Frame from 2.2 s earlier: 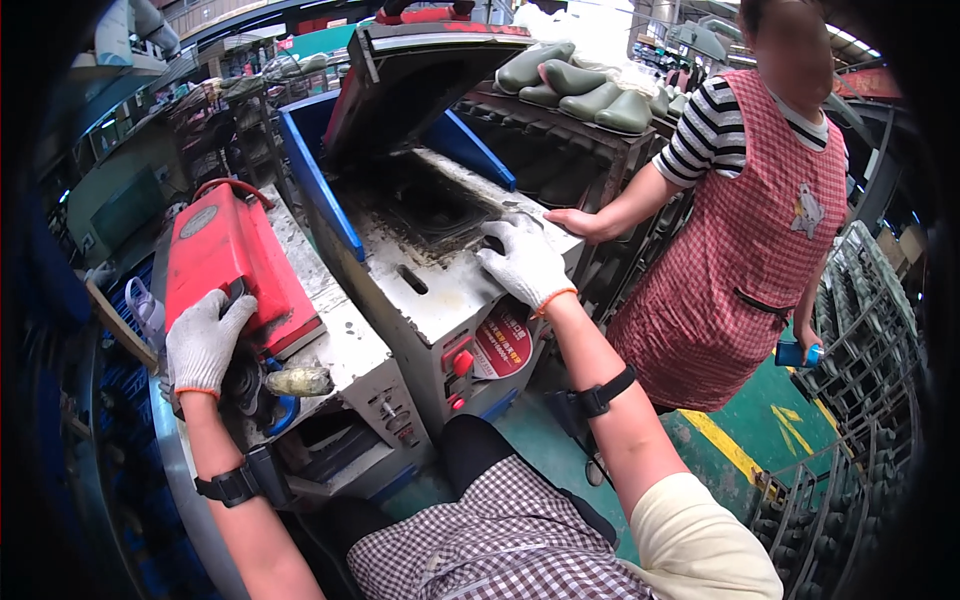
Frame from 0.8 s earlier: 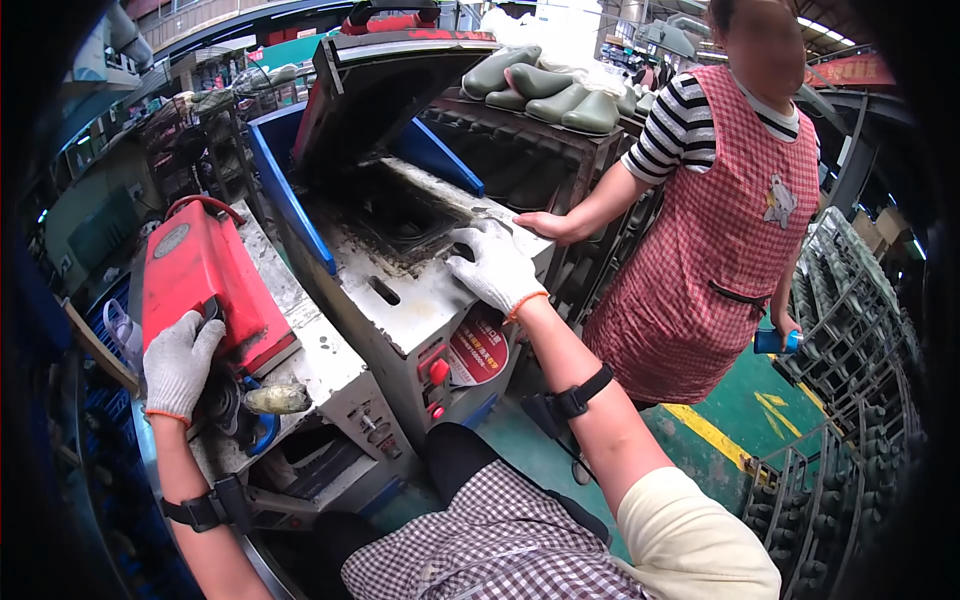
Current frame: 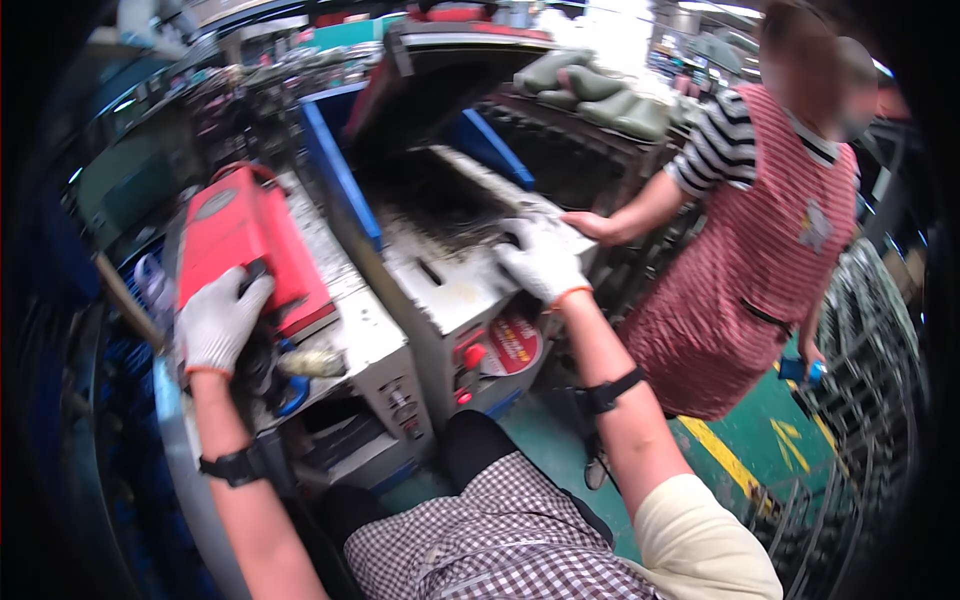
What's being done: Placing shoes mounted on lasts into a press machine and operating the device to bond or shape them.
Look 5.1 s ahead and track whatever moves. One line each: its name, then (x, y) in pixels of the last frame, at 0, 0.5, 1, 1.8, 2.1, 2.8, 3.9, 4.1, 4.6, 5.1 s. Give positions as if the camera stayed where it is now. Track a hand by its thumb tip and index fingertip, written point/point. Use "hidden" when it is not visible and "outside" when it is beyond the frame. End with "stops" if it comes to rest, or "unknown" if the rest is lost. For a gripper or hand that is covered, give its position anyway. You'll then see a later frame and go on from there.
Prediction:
red press lid with black handle: (442, 75) (442, 75) (442, 75) (442, 75) (442, 75) (442, 75) (442, 75) (442, 75) (442, 75) (410, 96)
locking lever with taped handle: (307, 363) (307, 363) (307, 363) (302, 348) (300, 343) (295, 371) hidden hidden (311, 365) (311, 365)
black leather shoe on last: hidden hidden hidden hidden hidden hidden (429, 259) (456, 183) (426, 185) (446, 189)
left hand: (267, 281)/(245, 292) (264, 283)/(244, 292) (261, 286)/(240, 289) (236, 340)/(222, 307) (171, 535)/(150, 540) outside (357, 204)/(393, 206) (420, 113)/(388, 147) (440, 26)/outside (454, 9)/outside
right hand: (501, 249)/(506, 230) (504, 248)/(507, 228) (497, 249)/(501, 226) (287, 369)/(284, 351) (296, 353)/(279, 325) (283, 376)/(278, 344) (502, 309)/(470, 244) (483, 174)/(473, 167) (437, 205)/(441, 176) (437, 172)/(448, 162)

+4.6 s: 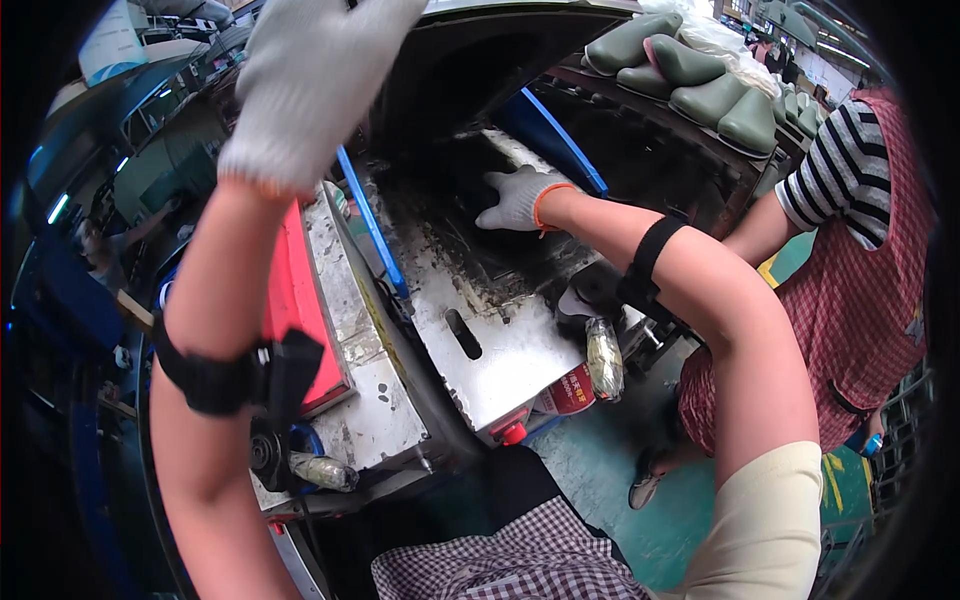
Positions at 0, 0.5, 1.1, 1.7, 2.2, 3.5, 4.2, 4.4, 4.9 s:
red press lid with black handle: (487, 60) (461, 71) (460, 76) (517, 81) (497, 173) (473, 178) stops
locking lever with taped handle: (603, 355) (603, 355) (603, 355) (603, 355) (604, 346) (664, 296) stops
black leather shoe on last: (468, 195) (494, 202) (480, 205) (485, 198) hidden hidden hidden hidden hidden
left hand: outside outside outside (488, 22)/outside (522, 223)/(547, 185) (257, 377)/(241, 365) (275, 368)/(251, 356) (275, 366)/(250, 356) (268, 353)/(249, 357)
right hand: (482, 223)/(490, 178) (480, 181)/(498, 160) (490, 229)/(487, 174) (537, 233)/(536, 184) (584, 400)/(576, 379) (555, 228)/(549, 210) (556, 222)/(554, 208) stops

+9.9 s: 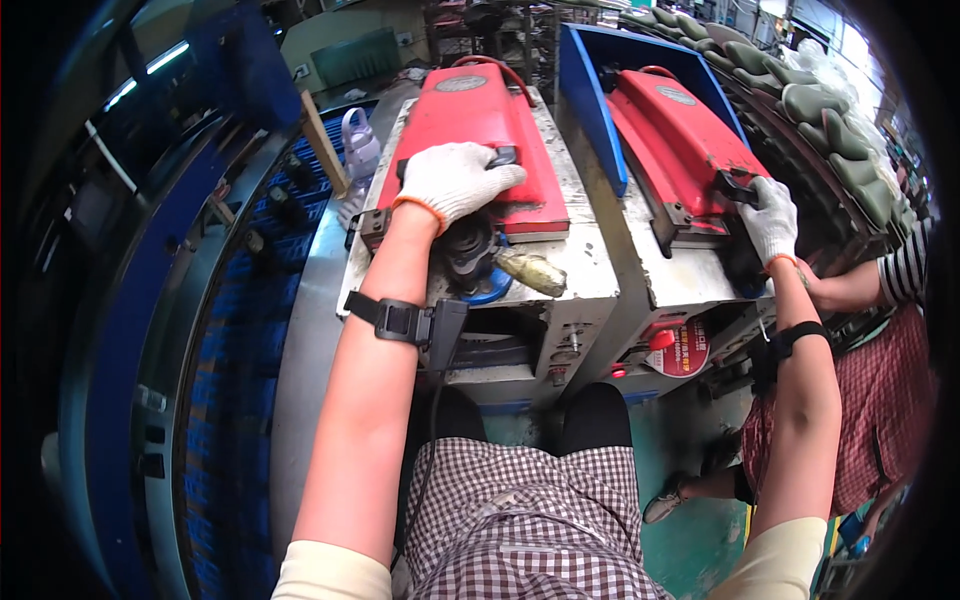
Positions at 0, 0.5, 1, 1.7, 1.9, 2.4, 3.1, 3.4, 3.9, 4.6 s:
red press lid with black handle: (468, 132) (468, 132) (468, 132) (468, 132) (468, 132) (476, 127) (476, 137) (474, 92) (483, 51) (450, 24)
locking lever with taped handle: (528, 271) (528, 271) (528, 271) (528, 271) (528, 271) (520, 261) (420, 292) stops
black leather shoe on last: hidden hidden hidden hidden hidden hidden hidden hidden (452, 147) (315, 253)
left hand: (519, 175)/(485, 177) (514, 183)/(482, 181) (509, 179)/(480, 183) (513, 178)/(479, 183) (515, 177)/(479, 185) (511, 176)/(480, 182) (470, 163)/(467, 156) (451, 55)/(462, 17) (448, 44)/outside (270, 281)/(311, 240)
right hand: (746, 202)/(753, 190) (739, 200)/(749, 193) (724, 188)/(722, 171) (390, 467)/(377, 418) (376, 476)/(351, 414) (508, 259)/(509, 215) (412, 309)/(405, 273) (484, 236)/(478, 221) (432, 181)/(471, 141) (399, 263)/(388, 222)

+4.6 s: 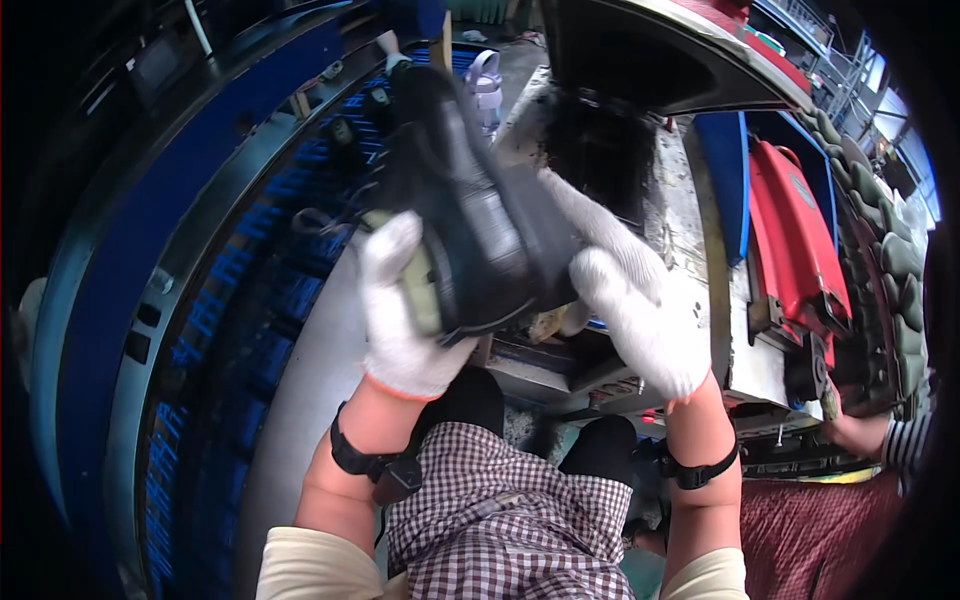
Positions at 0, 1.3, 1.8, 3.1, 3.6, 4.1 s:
black leather shoe on last: hidden hidden hidden hidden (383, 226) (515, 243)
right hand: (580, 275)/(559, 211) (633, 303)/(646, 292) (638, 303)/(649, 286) (640, 300)/(650, 288) (565, 361)/(556, 291) (642, 372)/(608, 241)

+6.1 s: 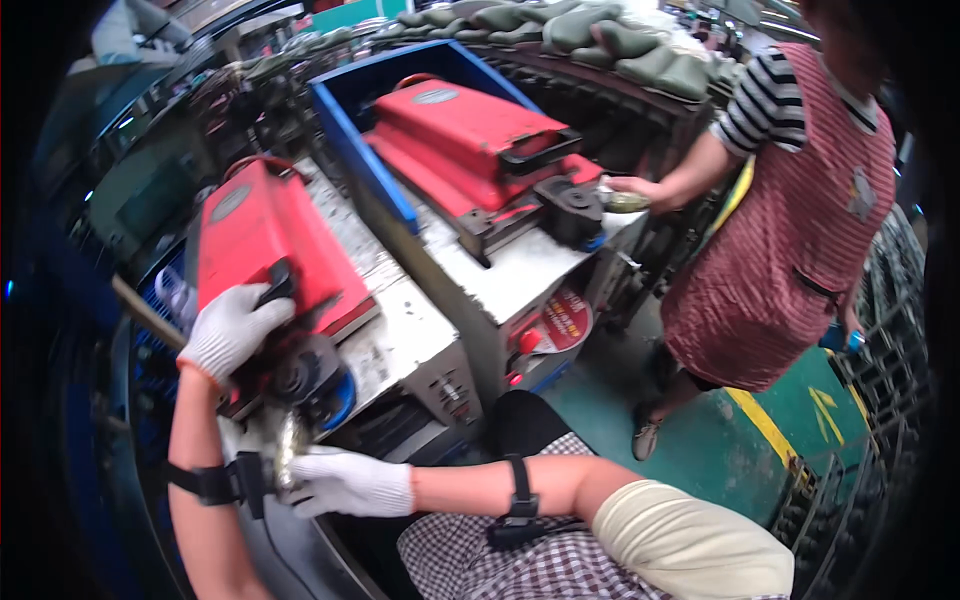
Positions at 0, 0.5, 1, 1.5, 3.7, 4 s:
red press lid with black handle: (465, 142) (465, 142) (465, 142) (466, 137) (461, 89) (461, 89)
locking lever with taped handle: (290, 447) (358, 374) stops
locking lever with taped handle: (622, 201) (622, 201) (614, 197) (591, 240) (593, 270) (593, 270)
black leather shoe on last: hidden hidden hidden hidden (513, 373) (528, 419)
left hand: (288, 305)/(275, 319) (281, 301)/(270, 322) (456, 212)/(441, 169) (522, 186)/(522, 132) (467, 438)/(415, 356) (424, 403)/(422, 368)
right hand: (285, 458)/(267, 459) (477, 303)/(448, 292) (604, 188)/(601, 182) (590, 251)/(596, 213) (567, 416)/(533, 428) (562, 439)/(539, 449)

